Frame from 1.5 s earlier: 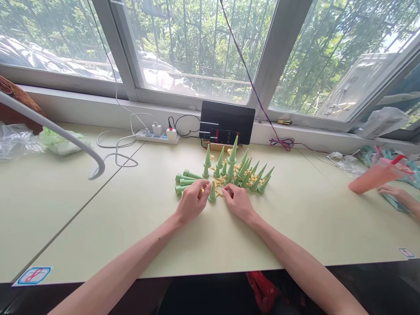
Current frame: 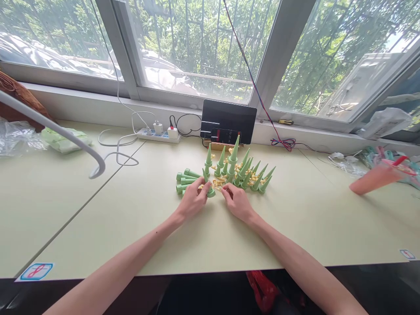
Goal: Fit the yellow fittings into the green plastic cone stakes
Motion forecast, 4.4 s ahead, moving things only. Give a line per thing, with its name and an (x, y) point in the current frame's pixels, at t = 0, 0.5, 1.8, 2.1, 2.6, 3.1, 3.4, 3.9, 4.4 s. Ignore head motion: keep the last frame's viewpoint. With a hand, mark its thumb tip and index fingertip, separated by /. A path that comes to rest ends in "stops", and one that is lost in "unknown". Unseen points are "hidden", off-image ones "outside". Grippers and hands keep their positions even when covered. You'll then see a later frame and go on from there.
left hand: (212, 183)/(205, 192) (214, 185)/(208, 192) (217, 188)/(213, 191) (216, 188)/(212, 191) (216, 188)/(213, 191) (216, 191)/(214, 193) (216, 193)/(215, 193) (216, 193)/(218, 191) (214, 188)/(216, 183)
right hand: (223, 190)/(223, 195) (223, 189)/(222, 197) (220, 193)/(219, 196) (218, 194)/(216, 189) (217, 198)/(214, 192) (217, 197)/(215, 200) (219, 196)/(223, 205) (220, 192)/(222, 202) (217, 195)/(216, 188)

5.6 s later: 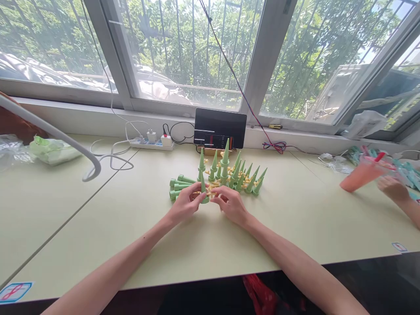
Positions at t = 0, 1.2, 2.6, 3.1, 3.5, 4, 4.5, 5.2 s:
green plastic cone stake: (204, 190) (208, 193) (205, 191) (206, 192) (207, 191) (207, 189) (209, 191) (210, 196)
left hand: (209, 192)/(210, 189) (210, 198)/(213, 195) (209, 194)/(211, 192) (210, 196)/(210, 196) (210, 195)/(210, 194) (209, 195)/(211, 191) (207, 186)/(205, 204) (211, 194)/(207, 209)
right hand: (212, 199)/(210, 195) (215, 195)/(214, 198) (212, 198)/(209, 193) (213, 197)/(214, 205) (213, 195)/(213, 205) (214, 195)/(215, 202) (217, 192)/(217, 198) (217, 193)/(218, 201)

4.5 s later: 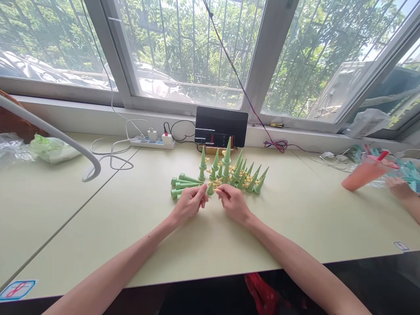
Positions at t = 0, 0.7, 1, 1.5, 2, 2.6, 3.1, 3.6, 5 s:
green plastic cone stake: (210, 190) (211, 195) (213, 199) (211, 195) (212, 191) (211, 189) (211, 195) stops
left hand: (208, 185)/(206, 202) (212, 193)/(208, 207) (214, 196)/(207, 205) (214, 198)/(207, 202) (212, 195)/(212, 198) (205, 184)/(206, 203) (210, 188)/(208, 205) (212, 195)/(211, 201) (209, 188)/(206, 202)

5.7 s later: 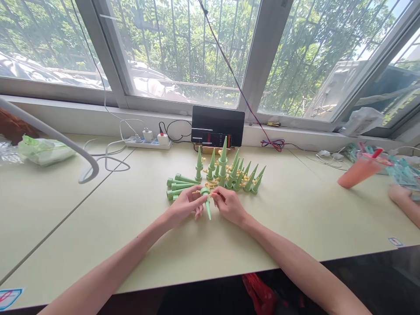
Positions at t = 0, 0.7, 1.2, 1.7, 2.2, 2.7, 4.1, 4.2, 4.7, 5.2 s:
green plastic cone stake: (207, 200) (207, 200) (206, 196) (207, 196) (208, 195) (208, 193) (209, 194) (209, 194) (208, 192) (209, 190)
left hand: (209, 196)/(207, 192) (210, 200)/(208, 188) (208, 198)/(206, 185) (211, 197)/(206, 198) (210, 199)/(205, 200) (208, 198)/(204, 199) (206, 190)/(213, 202) (206, 192)/(212, 201) (210, 196)/(215, 193) (208, 200)/(211, 194)

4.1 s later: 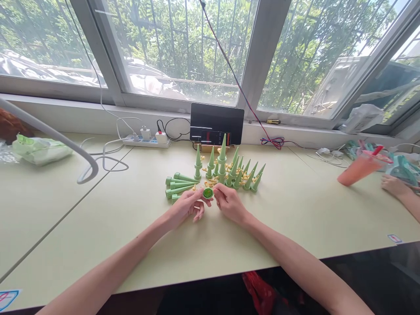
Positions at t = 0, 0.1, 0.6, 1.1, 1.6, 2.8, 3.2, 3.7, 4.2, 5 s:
left hand: (205, 189)/(212, 200) (205, 190)/(212, 200) (209, 195)/(214, 192) (207, 198)/(210, 193) (205, 197)/(211, 193) (207, 192)/(205, 203) (208, 197)/(206, 195) (209, 199)/(210, 188) (207, 197)/(210, 186) (205, 195)/(206, 184)

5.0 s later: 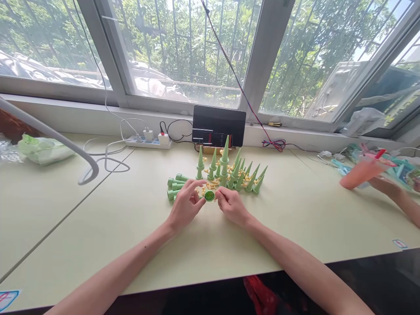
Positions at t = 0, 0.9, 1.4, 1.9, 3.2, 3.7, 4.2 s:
left hand: (207, 196)/(208, 186) (211, 196)/(205, 210) (211, 201)/(202, 207) (211, 203)/(207, 205) (211, 190)/(211, 209) (212, 197)/(208, 210) (214, 203)/(206, 210)

